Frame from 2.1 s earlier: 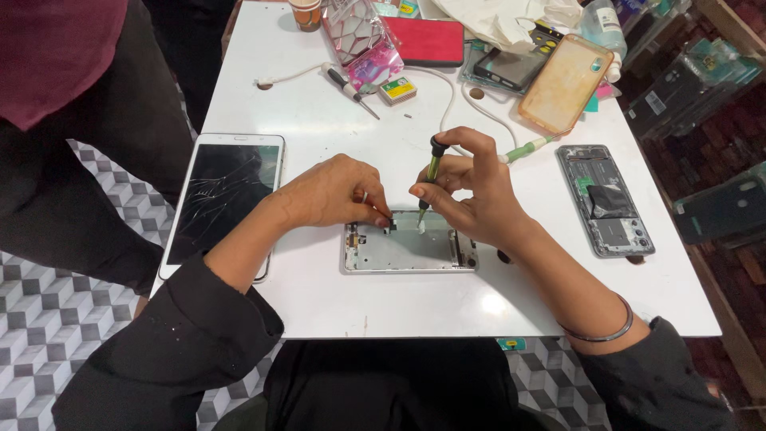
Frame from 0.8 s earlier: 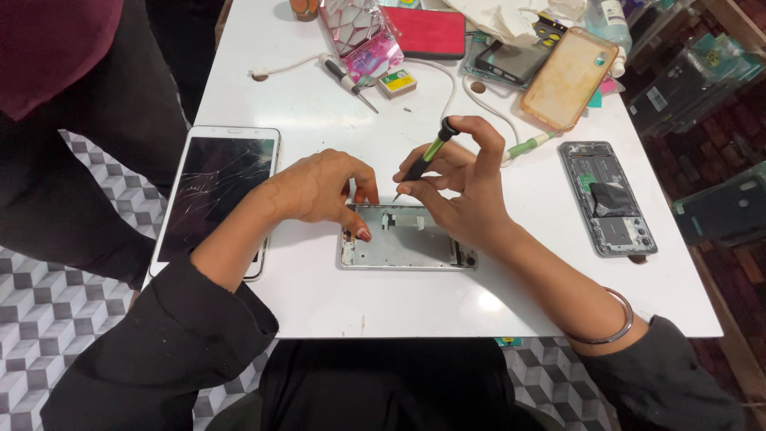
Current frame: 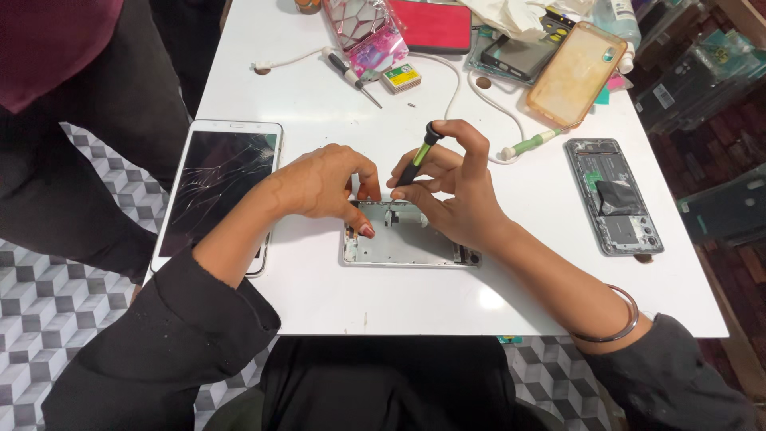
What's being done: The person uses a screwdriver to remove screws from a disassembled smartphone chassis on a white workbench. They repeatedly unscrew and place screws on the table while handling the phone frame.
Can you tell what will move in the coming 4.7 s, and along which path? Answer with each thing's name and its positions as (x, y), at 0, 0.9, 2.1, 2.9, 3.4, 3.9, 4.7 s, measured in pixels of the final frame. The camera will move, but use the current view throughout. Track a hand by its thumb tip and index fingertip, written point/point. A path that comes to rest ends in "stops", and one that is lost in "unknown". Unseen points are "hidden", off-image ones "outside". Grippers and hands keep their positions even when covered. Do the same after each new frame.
black and green screwdriver: (414, 164) (396, 190) (396, 186) (404, 185) stops
right hand: (402, 191)/(434, 133) (394, 203)/(408, 175) (397, 193)/(419, 169) (400, 191)/(434, 171) (405, 190)/(437, 172) (411, 183)/(437, 167) (419, 181)/(440, 167)

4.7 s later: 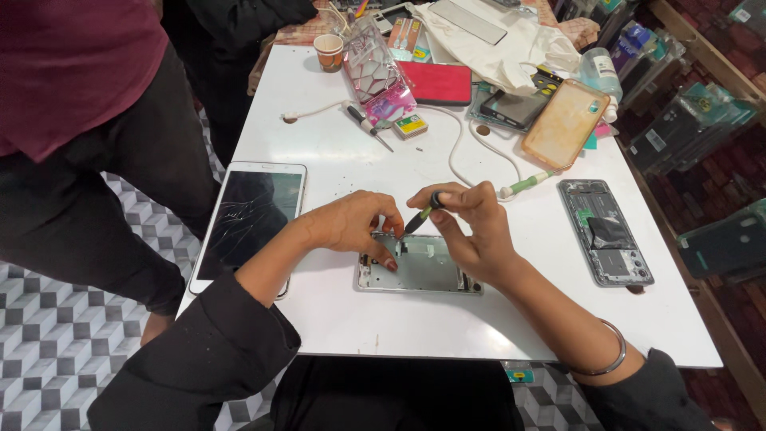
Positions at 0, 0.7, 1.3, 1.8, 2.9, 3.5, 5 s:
black and green screwdriver: (421, 217) (426, 217) (425, 219) (421, 218) (421, 215) (455, 196) (433, 254)
left hand: (392, 271)/(394, 237) (394, 274)/(407, 219) (336, 171)/(336, 174) (326, 177)/(334, 174) (326, 191)/(332, 185) (406, 206)/(385, 204) (412, 261)/(402, 245)
right hand: (432, 216)/(451, 203) (432, 213)/(456, 198) (425, 221)/(452, 199) (420, 228)/(442, 205) (414, 221)/(443, 193) (446, 205)/(468, 169) (439, 250)/(413, 235)

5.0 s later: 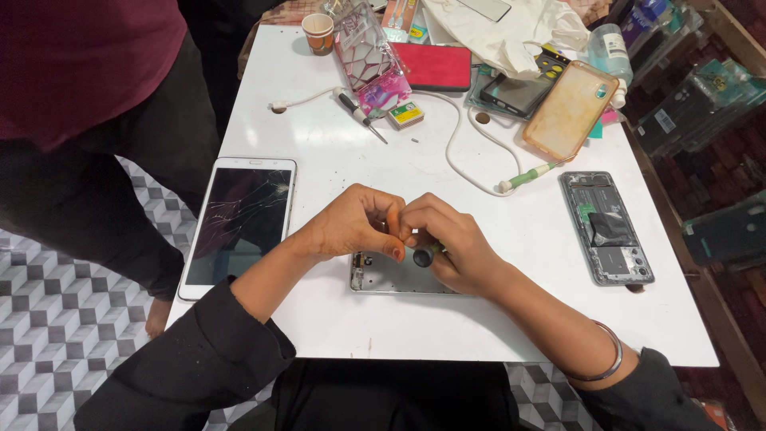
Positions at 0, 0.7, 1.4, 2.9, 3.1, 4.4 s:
black and green screwdriver: (425, 251) (435, 229) (431, 223) (444, 255) stops
silver smartphone chassis: (410, 268) (410, 268) (413, 251) (404, 257) stops
left hand: (403, 259)/(393, 241) (408, 290)/(420, 239) (405, 288)/(412, 244) stops
right hand: (432, 246)/(404, 232) (427, 221)/(418, 212) (437, 227)/(414, 210) (443, 280)/(441, 271) (442, 281)/(438, 273) (431, 282)/(428, 270)

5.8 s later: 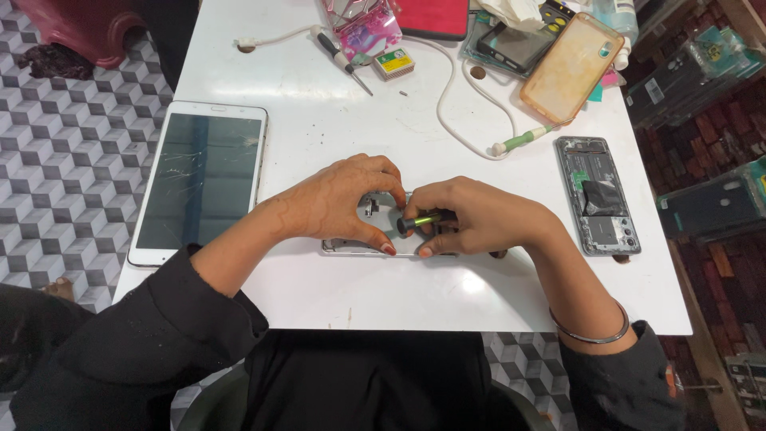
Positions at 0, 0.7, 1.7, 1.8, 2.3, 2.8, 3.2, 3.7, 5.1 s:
black and green screwdriver: (426, 220) (427, 215) (425, 217) (426, 217) (429, 201) (446, 167) (481, 121) (469, 137) (401, 134)
silver smartphone chassis: (390, 225) (391, 225) (390, 228) (391, 227) (390, 226) (383, 212) (372, 152) (363, 119) (374, 227)
left hand: (388, 261)/(398, 213) (390, 262)/(398, 212) (391, 262)/(397, 211) (391, 263)/(396, 212) (378, 273)/(393, 185) (372, 252)/(365, 188) (365, 136)/(361, 127) (361, 124)/(355, 114) (378, 209)/(360, 195)
right hand: (423, 264)/(411, 229) (423, 261)/(411, 233) (419, 254)/(408, 230) (421, 257)/(408, 231) (408, 226)/(415, 203) (435, 235)/(432, 169) (442, 151)/(471, 111) (438, 156)/(460, 136) (386, 151)/(389, 134)

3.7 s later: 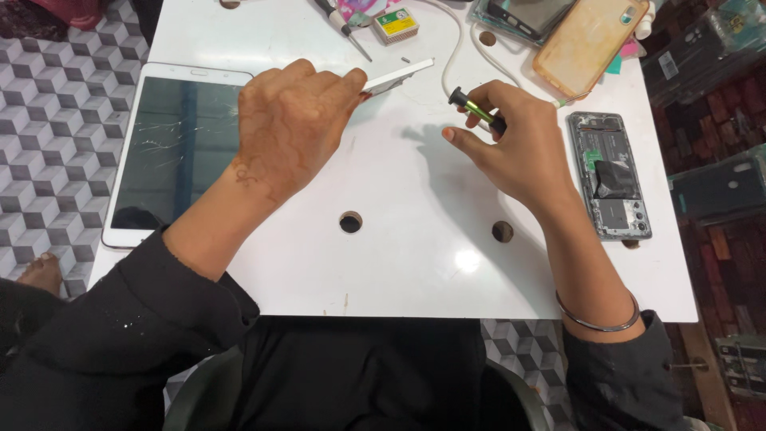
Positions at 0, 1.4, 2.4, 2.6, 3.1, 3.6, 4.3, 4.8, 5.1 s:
black and green screwdriver: (480, 113) (405, 107) (459, 135) (463, 164) (442, 191) (442, 190) (449, 203) (442, 218) (444, 212)
silver smartphone chassis: (365, 89) (374, 207) (377, 198) stops
left hand: (362, 93)/(357, 82) (378, 188)/(360, 173) (378, 250)/(405, 177) (382, 244)/(404, 197) (381, 248)/(400, 184) (383, 249)/(401, 185) (383, 250)/(400, 188) stops
right hand: (445, 132)/(469, 111) (388, 125)/(392, 107) (446, 153)/(443, 148) (432, 199)/(432, 177) (421, 218)/(420, 202) (426, 219)/(426, 210) (437, 216)/(427, 215) (449, 214)/(425, 216) (446, 216)/(424, 213)

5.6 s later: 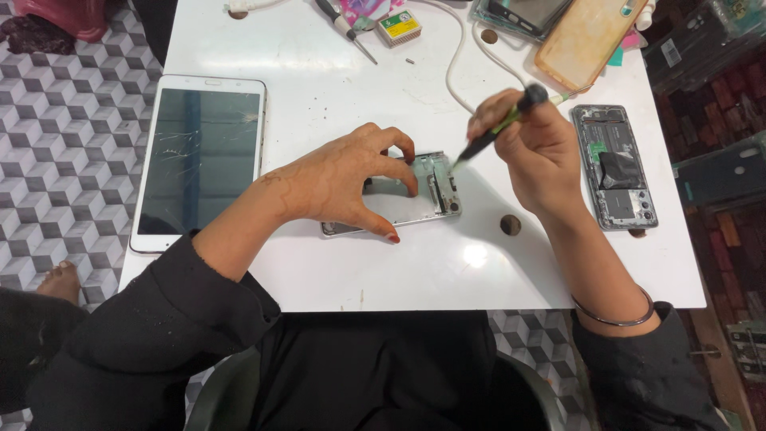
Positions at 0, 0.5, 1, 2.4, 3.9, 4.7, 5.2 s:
black and green screwdriver: (494, 131) (463, 164) (463, 164) (455, 182) (458, 194) stops
left hand: (391, 247)/(407, 200) (389, 245)/(409, 202) (390, 247)/(408, 201) (384, 249)/(410, 194) (284, 113)/(315, 95) (308, 112)/(301, 113) (297, 119)/(299, 121)
right hand: (500, 125)/(489, 118) (474, 156)/(489, 114) (472, 157)/(486, 113) (443, 199)/(483, 154) (468, 193)/(496, 183) (464, 191)/(488, 184) (462, 191)/(495, 181)

